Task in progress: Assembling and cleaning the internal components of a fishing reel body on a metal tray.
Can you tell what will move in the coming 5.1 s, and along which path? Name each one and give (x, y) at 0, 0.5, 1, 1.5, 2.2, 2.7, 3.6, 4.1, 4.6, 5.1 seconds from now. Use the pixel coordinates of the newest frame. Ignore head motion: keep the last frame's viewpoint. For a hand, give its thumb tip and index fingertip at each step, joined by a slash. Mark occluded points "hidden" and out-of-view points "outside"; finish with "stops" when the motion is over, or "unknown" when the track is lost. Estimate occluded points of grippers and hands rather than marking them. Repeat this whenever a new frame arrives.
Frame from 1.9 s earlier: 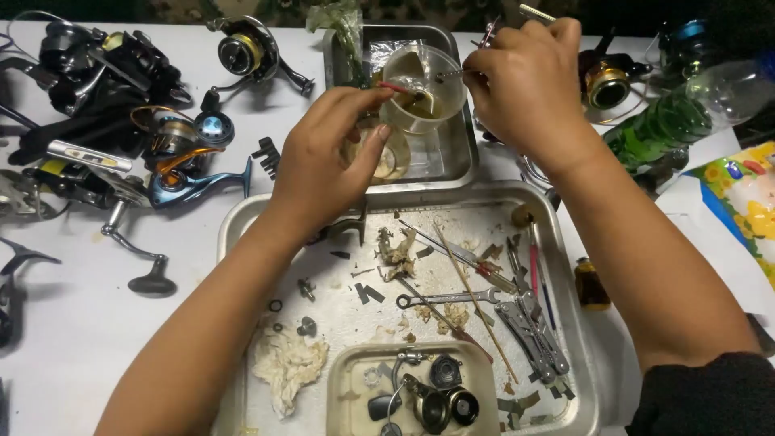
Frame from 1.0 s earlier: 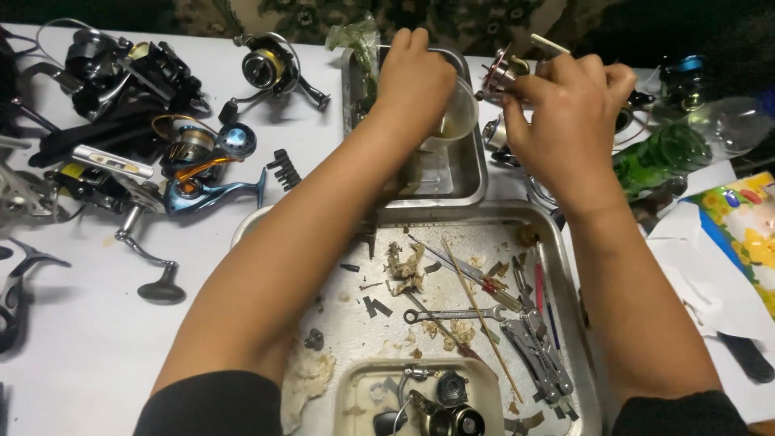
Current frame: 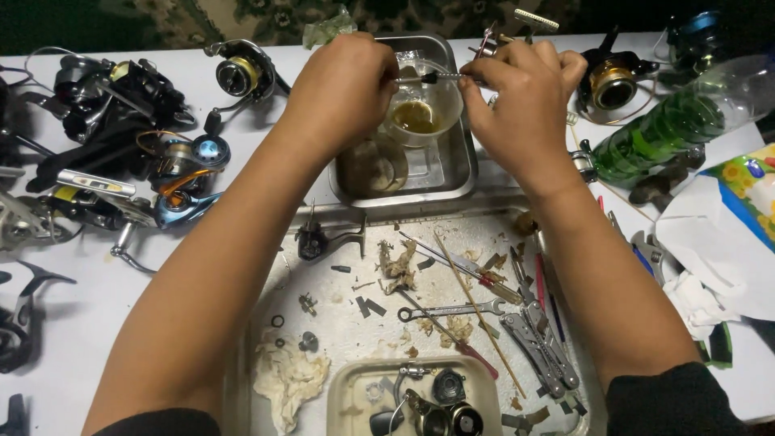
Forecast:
red-handled small brush: (412, 80) (404, 80) (415, 112) (404, 110) (385, 107) stops
grooved metal worm shaft: (449, 76) (440, 78) (459, 82) (418, 136) (396, 131) (386, 142) (388, 150) (391, 161) stops
left hand: (387, 82)/(388, 84) (380, 82)/(381, 82) (390, 91)/(399, 85) (404, 139)/(410, 117) (378, 134)/(381, 123) (374, 149)/(374, 133) (376, 156)/(378, 141) (384, 166)/(387, 152) stops
right hand: (464, 79)/(465, 75) (456, 78)/(462, 79) (476, 83)/(474, 75) (441, 140)/(433, 145) (404, 138)/(405, 136) (403, 136)/(404, 155) (394, 153)/(398, 154) (408, 156)/(408, 182) (390, 165)/(393, 167) (399, 156)/(394, 184)

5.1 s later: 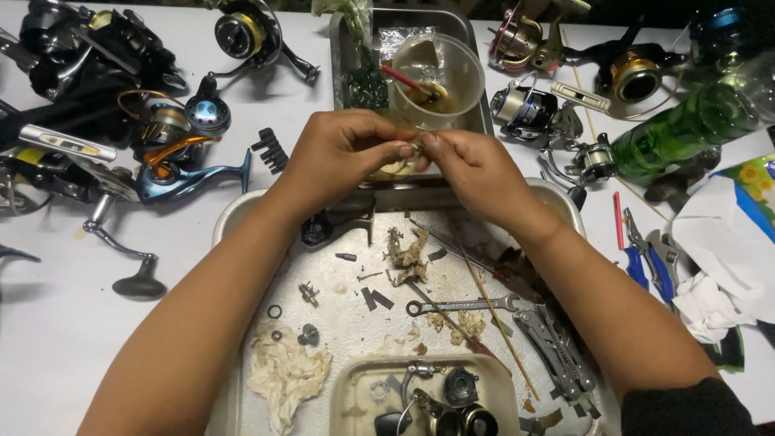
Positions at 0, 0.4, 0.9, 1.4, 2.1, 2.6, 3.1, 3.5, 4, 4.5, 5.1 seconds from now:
left hand: (408, 147)/(409, 135) (404, 146)/(403, 121) (407, 148)/(407, 127) (405, 142)/(406, 148) (409, 142)/(404, 140) (406, 140)/(402, 156) (408, 133)/(404, 155) (402, 124)/(399, 155) (404, 134)/(401, 157) (404, 132)/(401, 159) (408, 137)/(406, 152)
right hand: (425, 133)/(416, 166) (421, 140)/(418, 131) (436, 142)/(430, 170) (421, 141)/(416, 153) (430, 143)/(428, 162) (428, 157)/(429, 163) (430, 151)/(433, 174) (426, 145)/(423, 140) (423, 148)/(426, 146) (423, 146)/(426, 151) (432, 148)/(433, 159)

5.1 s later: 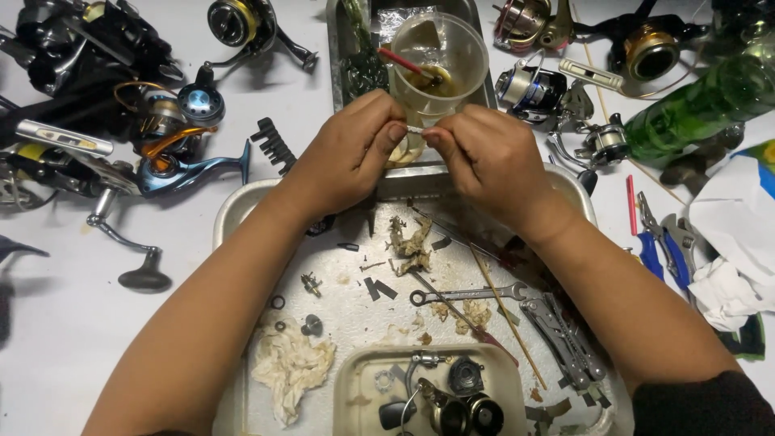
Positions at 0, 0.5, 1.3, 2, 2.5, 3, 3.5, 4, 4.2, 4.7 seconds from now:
grooved metal worm shaft: (415, 130) (415, 134) (420, 116) (430, 131) (436, 140) (431, 146) (431, 141) (423, 133) stops
left hand: (404, 121)/(404, 137) (403, 125)/(400, 140) (416, 126)/(417, 109) (427, 138)/(428, 116) (426, 145)/(442, 116) (432, 160)/(431, 140) (425, 149)/(425, 132) (422, 141)/(423, 124) stops
right hand: (430, 132)/(432, 144) (425, 135)/(424, 146) (421, 133)/(423, 121) (423, 143)/(428, 141) (422, 148)/(420, 156) (423, 157)/(425, 153) (417, 148)/(421, 155) (411, 149)/(414, 159) (419, 154)/(434, 153) (418, 157)/(429, 154)

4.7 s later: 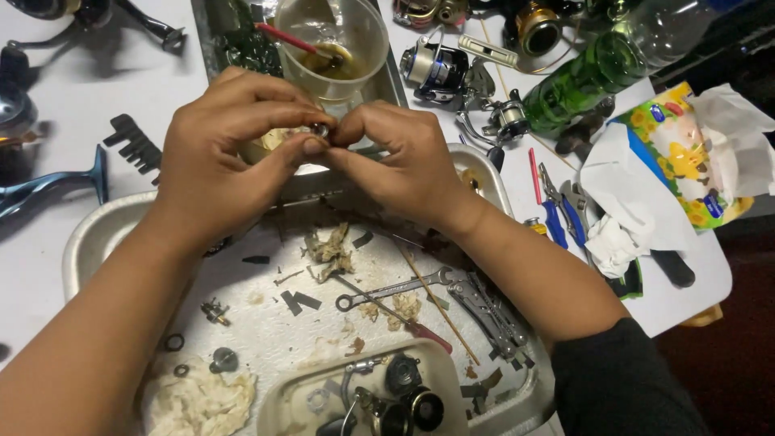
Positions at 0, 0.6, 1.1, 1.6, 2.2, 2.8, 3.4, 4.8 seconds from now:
grooved metal worm shaft: (320, 130) (320, 129) (322, 137) (318, 135) (314, 133) (313, 128) (317, 141) (329, 153)
left hand: (323, 136)/(326, 119) (306, 123)/(322, 113) (341, 154)/(329, 129) (334, 147)/(326, 123) (329, 142)/(323, 125) (321, 136)/(329, 118) (322, 143)/(288, 140) (316, 156)/(297, 149)
right hand: (321, 154)/(333, 150) (325, 156)/(314, 151) (321, 157)/(320, 149) (318, 155)/(334, 146) (318, 159)/(317, 148) (327, 152)/(308, 130) (324, 149)/(321, 139) (339, 152)/(337, 144)

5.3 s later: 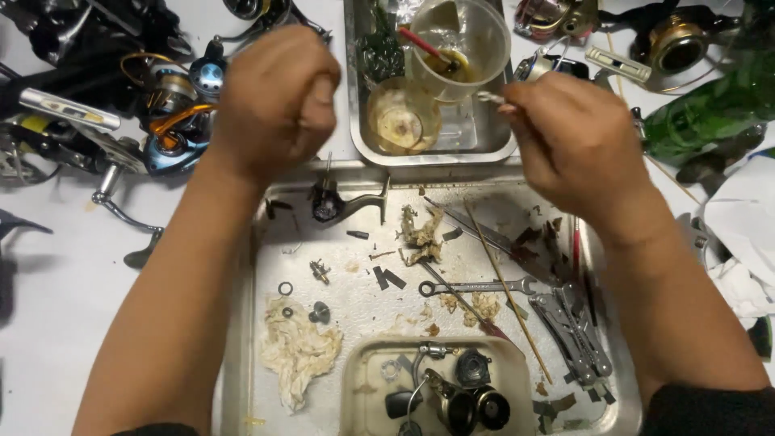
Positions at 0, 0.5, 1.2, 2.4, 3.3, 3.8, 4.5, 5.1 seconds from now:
grooved metal worm shaft: (492, 98) (503, 105) (439, 159) (445, 182) (429, 162) (429, 168) (436, 182) (435, 180)
left hand: (316, 76)/(322, 95) (427, 141)/(439, 118) (410, 163)/(410, 142) (418, 182)/(424, 147) (418, 168)/(415, 139) (419, 182)/(422, 158) (431, 196)/(426, 171) (432, 195)/(425, 172)
right hand: (510, 105)/(504, 108) (506, 125)/(503, 114) (445, 169)/(437, 162) (438, 179)/(437, 179) (455, 168)/(437, 162) (456, 168)/(438, 166) (439, 185)/(438, 176) (433, 187)/(431, 177)

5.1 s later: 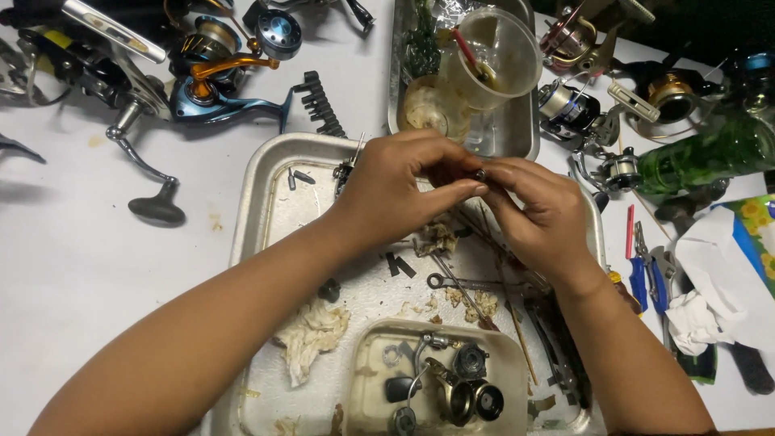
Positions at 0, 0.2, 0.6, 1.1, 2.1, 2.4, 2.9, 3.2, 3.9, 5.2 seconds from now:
left hand: (478, 187)/(476, 164) (479, 187)/(482, 167) (477, 185)/(480, 171) (480, 187)/(467, 172) (465, 175)/(437, 195) (470, 185)/(459, 180) (466, 191)/(462, 185) (473, 194)/(444, 196) (469, 184)/(455, 188) (471, 190)/(454, 195)
right hand: (474, 181)/(474, 172) (477, 180)/(475, 174) (488, 174)/(476, 174) (497, 170)/(490, 172) (479, 180)/(479, 175) (496, 181)/(485, 180) (506, 183)/(490, 175) (487, 195)/(489, 186) (490, 188)/(485, 183) (487, 194)/(497, 179)

